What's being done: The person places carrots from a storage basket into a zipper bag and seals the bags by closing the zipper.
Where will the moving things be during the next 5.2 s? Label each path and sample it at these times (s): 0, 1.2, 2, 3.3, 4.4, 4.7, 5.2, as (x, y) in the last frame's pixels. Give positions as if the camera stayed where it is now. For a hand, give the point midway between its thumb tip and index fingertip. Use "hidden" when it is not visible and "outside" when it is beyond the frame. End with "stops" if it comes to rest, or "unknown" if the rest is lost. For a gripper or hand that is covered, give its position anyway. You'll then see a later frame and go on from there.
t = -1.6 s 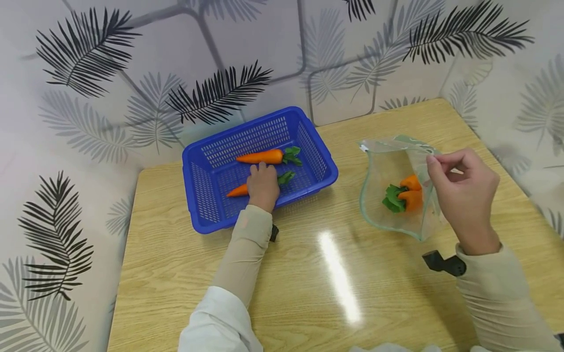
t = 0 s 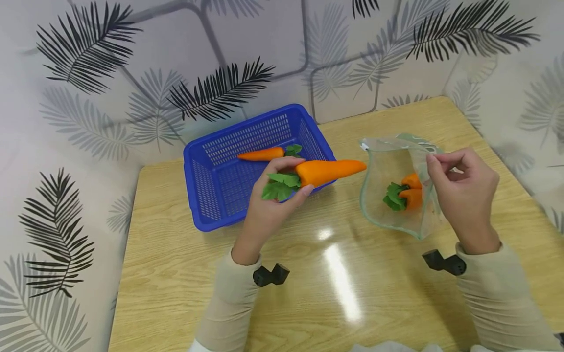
orange toy carrot with green leaves: (317, 173) (355, 175) (370, 172) (396, 185) stops
left hand: (305, 177) (349, 179) (360, 177) (361, 180) (299, 175) (286, 163) (280, 137)
right hand: (422, 160) (417, 162) (414, 165) (415, 167) (438, 151) (432, 153) (432, 158)

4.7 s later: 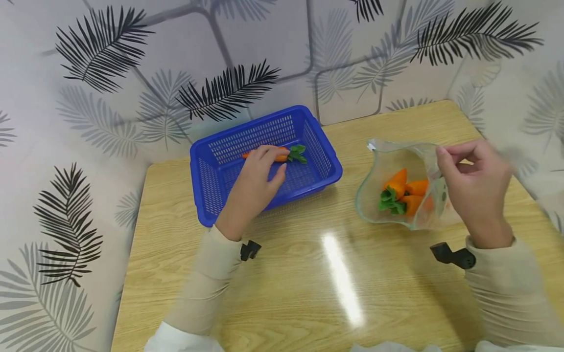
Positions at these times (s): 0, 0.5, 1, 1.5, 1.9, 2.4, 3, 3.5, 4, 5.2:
orange toy carrot with green leaves: (276, 155) (276, 155) (276, 155) (276, 155) (279, 152) (287, 155) (284, 156) (278, 135) (274, 132) (320, 166)
left hand: (289, 162) (284, 136) (279, 135) (283, 149) (285, 156) (285, 162) (283, 162) (282, 142) (280, 137) (314, 172)
right hand: (433, 154) (433, 159) (435, 159) (435, 163) (428, 162) (428, 160) (430, 162) (424, 161) stops

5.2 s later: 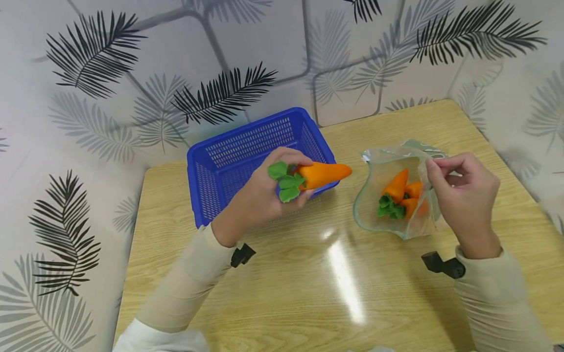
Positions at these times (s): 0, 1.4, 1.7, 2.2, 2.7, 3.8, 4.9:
orange toy carrot with green leaves: (316, 176) (372, 193) (375, 187) (380, 181) (381, 178) (394, 171) (394, 171)
left hand: (310, 180) (357, 199) (363, 193) (374, 193) (375, 187) (347, 167) (356, 162)

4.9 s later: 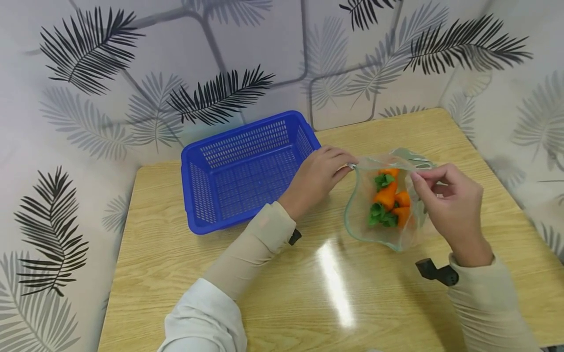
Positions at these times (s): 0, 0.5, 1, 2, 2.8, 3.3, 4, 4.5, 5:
clear zipper bag with green print: (388, 198) (382, 193) (371, 184) (394, 157) (414, 162) (406, 181) (363, 185) (366, 187) (370, 189)
left hand: (351, 166) (341, 146) (329, 135) (326, 127) (339, 133) (327, 147) (280, 166) (283, 168) (292, 171)
right hand: (407, 177) (394, 188) (370, 210) (447, 164) (507, 132) unknown

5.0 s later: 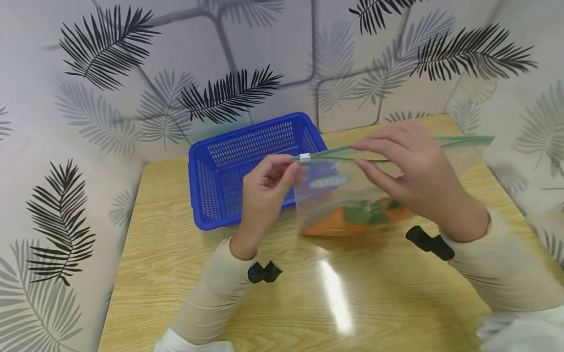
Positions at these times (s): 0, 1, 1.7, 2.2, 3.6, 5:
clear zipper bag with green print: (375, 187) (388, 203) (382, 204) (370, 199) (343, 188) (410, 141)
left hand: (298, 167) (313, 182) (304, 183) (291, 180) (266, 178) (342, 114)
right hand: (352, 157) (316, 177) (340, 176) (363, 171) (419, 149) (493, 83)

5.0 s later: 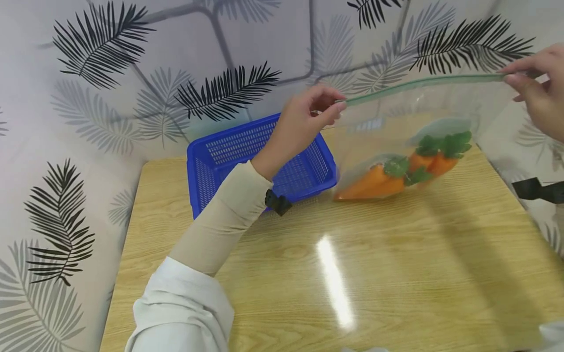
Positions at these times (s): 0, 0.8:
clear zipper bag with green print: (410, 137) (394, 102)
left hand: (341, 110) (335, 68)
right hand: (494, 77) (459, 48)

